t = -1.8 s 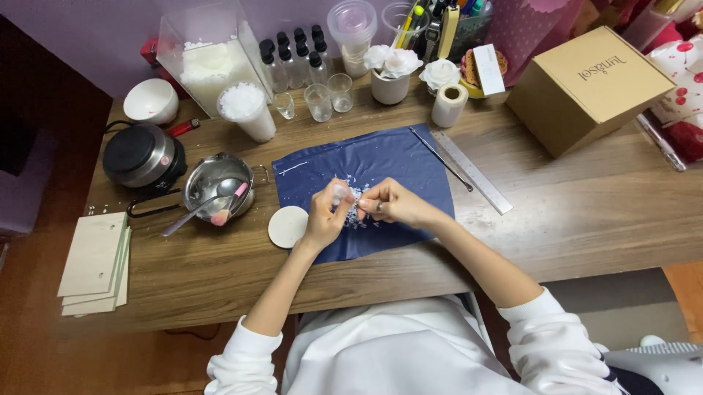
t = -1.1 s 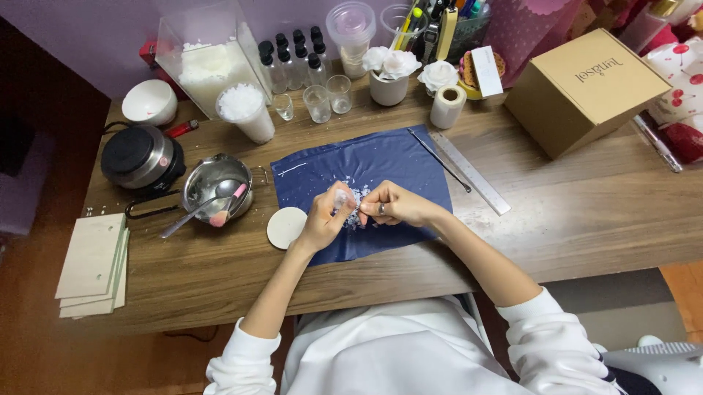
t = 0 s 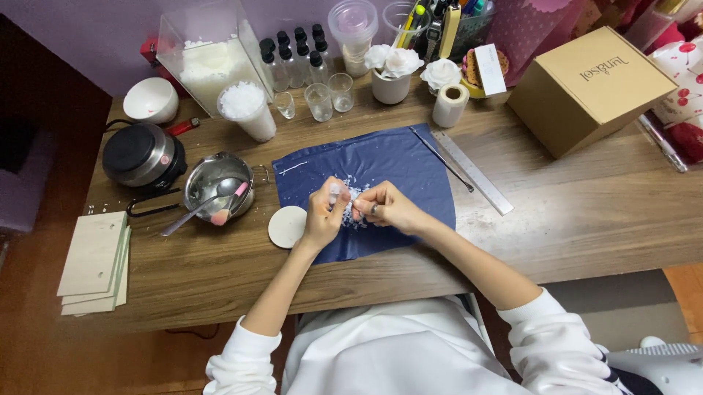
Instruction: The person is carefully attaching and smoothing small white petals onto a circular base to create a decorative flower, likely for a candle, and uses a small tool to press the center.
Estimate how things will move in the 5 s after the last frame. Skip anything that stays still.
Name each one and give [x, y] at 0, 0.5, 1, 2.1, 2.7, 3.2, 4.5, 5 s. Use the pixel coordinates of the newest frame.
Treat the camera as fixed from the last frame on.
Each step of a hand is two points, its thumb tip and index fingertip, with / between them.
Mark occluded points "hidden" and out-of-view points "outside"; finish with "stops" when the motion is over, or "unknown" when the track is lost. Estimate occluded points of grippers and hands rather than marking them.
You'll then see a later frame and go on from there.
left hand: [348, 189]/[346, 199] [345, 190]/[344, 203] [338, 188]/[340, 200] [338, 185]/[340, 197] [339, 188]/[341, 202] [345, 193]/[344, 200] [334, 186]/[338, 198] [350, 195]/[346, 205]

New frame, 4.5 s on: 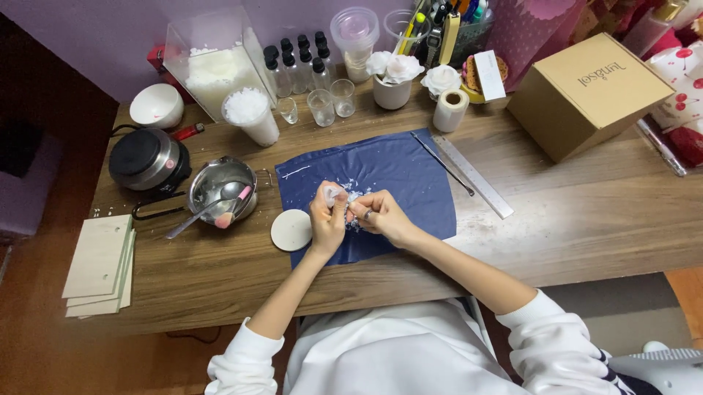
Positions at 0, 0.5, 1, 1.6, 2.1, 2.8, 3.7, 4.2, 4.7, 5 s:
left hand: [337, 187]/[341, 200] [353, 197]/[348, 206] [337, 192]/[343, 205] [352, 191]/[348, 204] [357, 198]/[350, 207] [344, 189]/[344, 199] [345, 189]/[344, 201] [358, 200]/[350, 204] [352, 193]/[348, 204] [346, 187]/[346, 200]

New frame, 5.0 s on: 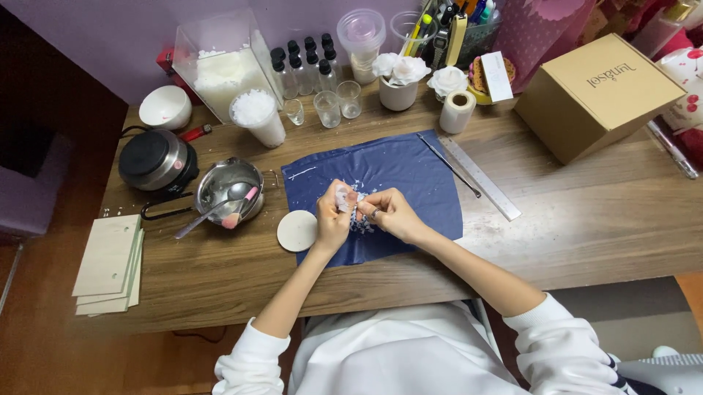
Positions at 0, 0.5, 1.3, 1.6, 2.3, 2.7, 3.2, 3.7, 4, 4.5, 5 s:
small white wax piece: [342, 199] [340, 197] [345, 201] [345, 200] [348, 199] [345, 197] [343, 195] [334, 184] [338, 186] stops
thin metal sculpting tool: [356, 205] [354, 204] [358, 205] [358, 205] [359, 204] [357, 200] [356, 199] [371, 181] [375, 188] [386, 187] [388, 188]
left hand: [353, 188]/[353, 201] [352, 186]/[355, 200] [356, 191]/[356, 205] [353, 191]/[354, 206] [357, 192]/[361, 202] [353, 192]/[356, 201] [350, 187]/[354, 201] [348, 188]/[343, 186] [345, 192]/[344, 184] [341, 181]/[356, 186] [356, 188]/[355, 186]
right hand: [359, 205]/[358, 219] [358, 202]/[354, 217] [359, 204]/[359, 221] [358, 206]/[356, 219] [360, 203]/[359, 218] [358, 201]/[356, 214] [355, 200]/[351, 213] [370, 180]/[372, 193] [365, 186]/[380, 198] [371, 180]/[393, 196] [369, 189]/[394, 196]

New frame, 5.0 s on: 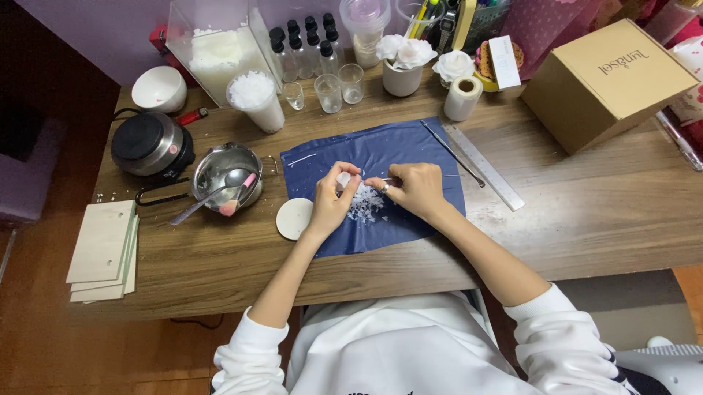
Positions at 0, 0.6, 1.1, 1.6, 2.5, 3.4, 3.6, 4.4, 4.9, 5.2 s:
thin metal sculpting tool: [392, 178] [390, 173] [392, 176] [390, 178] [398, 170] [424, 165] stops
pile of white wax shavings: [364, 200] [364, 200] [364, 200] [364, 200] [364, 200] [364, 200] [364, 200] [355, 189] stops
left hand: [358, 177]/[358, 175] [337, 161]/[350, 171] [351, 172]/[346, 163] [352, 169]/[352, 165] [343, 170]/[349, 159] [333, 170]/[336, 169] [342, 175]/[346, 169] [356, 221]/[352, 176] [360, 205]/[359, 189] [360, 203]/[362, 190]
right hand: [372, 178]/[397, 186] [376, 168]/[379, 174] [375, 173]/[389, 181] [375, 178]/[385, 180] [388, 172]/[388, 156] [387, 209]/[386, 169] [396, 208]/[395, 167] [368, 208]/[360, 180] [372, 202]/[363, 187] [371, 199]/[367, 189]

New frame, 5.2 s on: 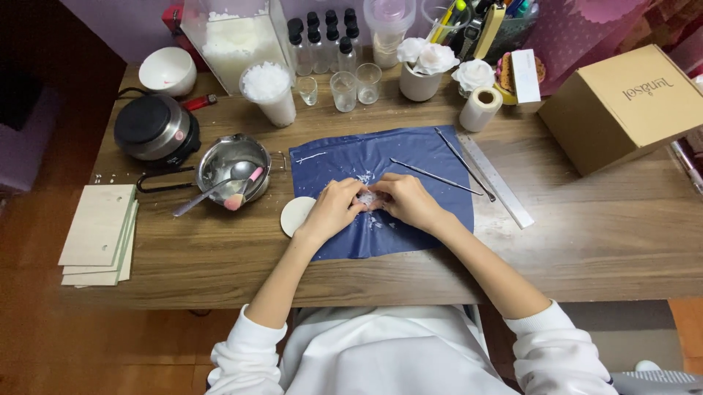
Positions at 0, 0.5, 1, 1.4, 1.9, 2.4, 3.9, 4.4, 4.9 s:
left hand: [364, 208]/[367, 194] [363, 204]/[363, 200] [363, 196]/[360, 171] [365, 210]/[369, 195] [367, 209]/[366, 206] [368, 220]/[367, 198] [364, 204]/[370, 192] [368, 212]/[368, 201] [366, 207]/[366, 207]
right hand: [376, 205]/[372, 194] [380, 200]/[373, 199] [376, 198]/[378, 170] [369, 210]/[369, 193] [376, 206]/[376, 206] [371, 229]/[373, 202] [371, 205]/[381, 203] [367, 206]/[369, 200] [378, 204]/[378, 205]

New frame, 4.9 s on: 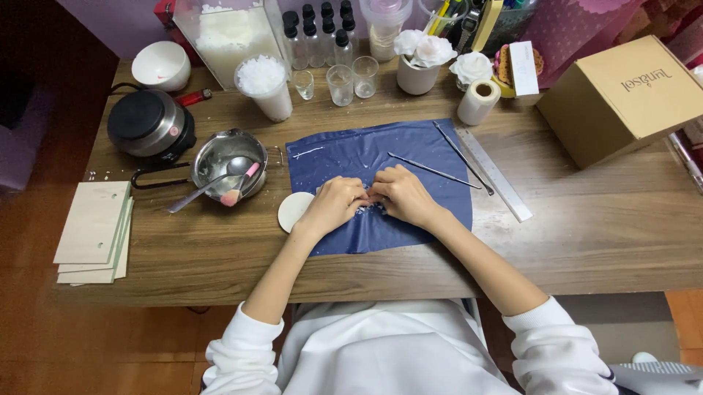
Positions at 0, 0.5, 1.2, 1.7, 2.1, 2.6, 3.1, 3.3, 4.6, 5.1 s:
left hand: [366, 202]/[365, 203] [366, 205]/[366, 191] [361, 190]/[370, 183] [360, 202]/[363, 196] [358, 199]/[361, 199] [357, 197]/[361, 186] [363, 205]/[365, 187] [362, 200]/[365, 189] [366, 208]/[368, 178] [352, 190]/[362, 173]
right hand: [377, 199]/[377, 200] [372, 188]/[369, 180] [369, 205]/[371, 186] [373, 204]/[367, 196] [377, 199]/[372, 200] [382, 190]/[371, 178] [372, 208]/[373, 186] [370, 205]/[371, 189] [377, 206]/[374, 178] [386, 187]/[388, 187]

